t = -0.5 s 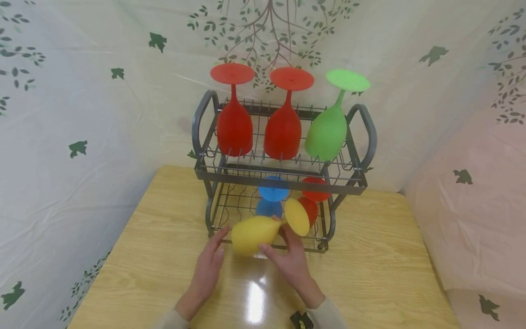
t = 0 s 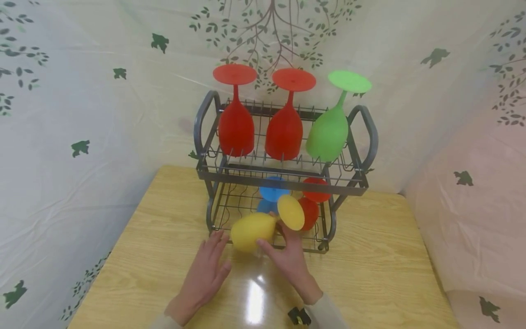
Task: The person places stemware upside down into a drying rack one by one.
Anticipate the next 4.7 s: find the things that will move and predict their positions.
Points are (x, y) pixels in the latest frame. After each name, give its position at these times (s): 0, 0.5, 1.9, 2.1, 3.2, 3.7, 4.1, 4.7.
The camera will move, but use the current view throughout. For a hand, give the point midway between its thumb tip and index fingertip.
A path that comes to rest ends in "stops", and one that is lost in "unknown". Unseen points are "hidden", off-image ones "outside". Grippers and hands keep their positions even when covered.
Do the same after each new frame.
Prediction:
yellow plastic wine glass: (261, 228) (256, 222) (240, 214) (239, 213) (234, 212) stops
right hand: (265, 226) (260, 221) (240, 214) (238, 213) (235, 211) (237, 212) (241, 214) (255, 221)

